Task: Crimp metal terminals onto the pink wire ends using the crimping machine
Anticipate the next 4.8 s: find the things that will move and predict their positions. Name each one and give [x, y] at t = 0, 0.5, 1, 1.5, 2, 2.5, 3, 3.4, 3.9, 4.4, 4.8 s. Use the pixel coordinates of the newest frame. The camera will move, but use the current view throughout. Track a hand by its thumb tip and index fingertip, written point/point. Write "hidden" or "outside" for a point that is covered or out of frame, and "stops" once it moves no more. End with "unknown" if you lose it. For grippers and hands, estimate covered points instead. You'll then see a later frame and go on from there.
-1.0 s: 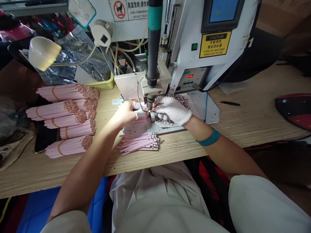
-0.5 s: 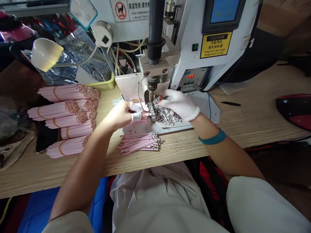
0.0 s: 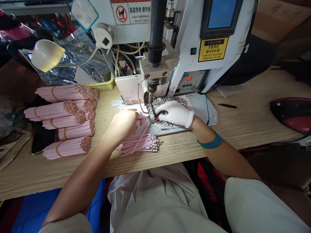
pink wire: hidden hidden [137, 111] [139, 111] [139, 111] [139, 110] [138, 127] hidden hidden hidden hidden
left hand: [135, 122]/[137, 123] [133, 120]/[135, 121] [145, 117]/[143, 119] [145, 117]/[143, 119] [145, 116]/[143, 118] [143, 116]/[140, 118] [140, 128]/[141, 130] [133, 122]/[134, 124] [142, 114]/[141, 114] [148, 116]/[143, 119] [147, 117]/[143, 118]
right hand: [158, 116]/[155, 117] [158, 111]/[157, 112] [153, 109]/[156, 109] [152, 111]/[154, 107] [152, 111]/[154, 107] [152, 111]/[154, 107] [160, 116]/[159, 115] [159, 119]/[157, 121] [156, 109]/[157, 110] [154, 112]/[154, 109] [153, 111]/[154, 109]

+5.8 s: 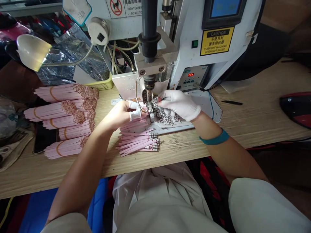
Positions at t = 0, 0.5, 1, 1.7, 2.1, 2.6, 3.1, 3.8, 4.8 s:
pink wire: [137, 109] [137, 110] [137, 109] [137, 109] [138, 130] hidden hidden hidden hidden
left hand: [146, 115]/[143, 116] [144, 116]/[145, 116] [144, 116]/[145, 116] [144, 115]/[143, 118] [134, 133]/[139, 134] [138, 125]/[139, 128] [135, 122]/[140, 124] [143, 115]/[140, 117] [147, 116]/[145, 116]
right hand: [156, 106]/[158, 103] [151, 109]/[155, 112] [152, 109]/[156, 112] [155, 108]/[157, 111] [160, 112]/[158, 113] [160, 117]/[160, 119] [166, 114]/[164, 115] [157, 104]/[160, 107] [152, 110]/[153, 107]

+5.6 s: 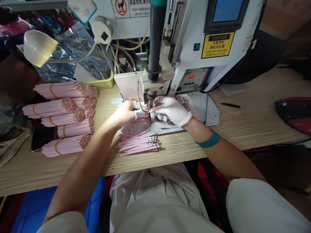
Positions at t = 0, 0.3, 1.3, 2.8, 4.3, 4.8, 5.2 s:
pink wire: hidden hidden [137, 114] [138, 109] [140, 107] [138, 112] hidden
left hand: [144, 116]/[143, 116] [144, 118]/[143, 119] [137, 119]/[140, 121] [142, 115]/[141, 117] [146, 114]/[143, 116] [143, 119]/[142, 120] [131, 126]/[137, 126]
right hand: [153, 110]/[155, 106] [160, 108]/[160, 107] [159, 109]/[158, 109] [153, 110]/[154, 106] [154, 110]/[156, 105] [166, 113]/[165, 114] [167, 107]/[165, 108]

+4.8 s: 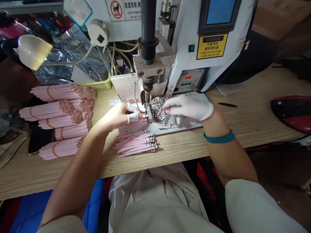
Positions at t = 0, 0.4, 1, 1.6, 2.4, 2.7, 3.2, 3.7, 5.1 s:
left hand: [140, 120]/[139, 121] [128, 127]/[135, 127] [132, 125]/[140, 126] [142, 116]/[140, 117] [142, 116]/[141, 117] [141, 117]/[140, 118] [139, 117]/[140, 116] stops
right hand: [162, 114]/[161, 115] [164, 107]/[162, 109] [161, 107]/[161, 109] [163, 107]/[162, 109] [151, 110]/[151, 108] [149, 110]/[150, 107] [149, 110]/[151, 106] [149, 110]/[151, 105] [163, 112]/[162, 113]

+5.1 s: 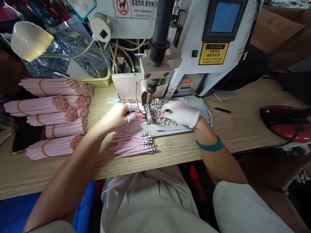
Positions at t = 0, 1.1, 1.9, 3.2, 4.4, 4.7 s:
right hand: [163, 114]/[162, 115] [150, 111]/[152, 109] [149, 111]/[152, 109] [151, 112]/[152, 108] stops

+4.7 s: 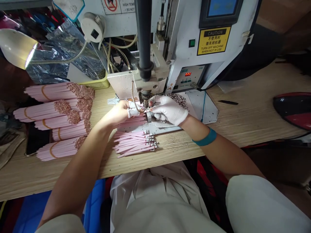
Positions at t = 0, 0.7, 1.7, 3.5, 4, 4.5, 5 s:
bunch of pink wires with metal terminals: [136, 143] [136, 143] [140, 150] outside outside hidden hidden
left hand: [141, 114]/[140, 116] [141, 113]/[139, 116] [137, 155]/[141, 144] outside unknown
right hand: [150, 110]/[151, 105] [149, 110]/[151, 105] [163, 102]/[161, 101] unknown

